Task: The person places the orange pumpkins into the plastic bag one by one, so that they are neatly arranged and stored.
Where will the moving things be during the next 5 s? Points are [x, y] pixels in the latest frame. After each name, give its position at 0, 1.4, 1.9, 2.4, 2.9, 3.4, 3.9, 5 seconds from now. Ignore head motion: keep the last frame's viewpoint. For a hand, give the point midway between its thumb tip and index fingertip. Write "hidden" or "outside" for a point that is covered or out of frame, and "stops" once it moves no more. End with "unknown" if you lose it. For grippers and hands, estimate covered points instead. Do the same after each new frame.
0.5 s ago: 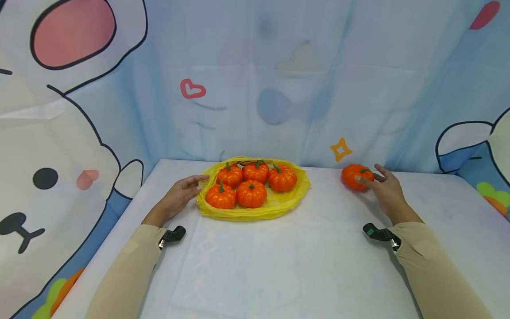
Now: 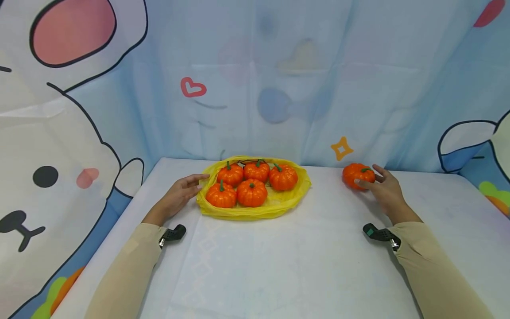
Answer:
small orange pumpkin: [358, 176] [311, 165] [284, 190] [281, 196] stops
right hand: [377, 171] [330, 162] [300, 187] [298, 192] stops

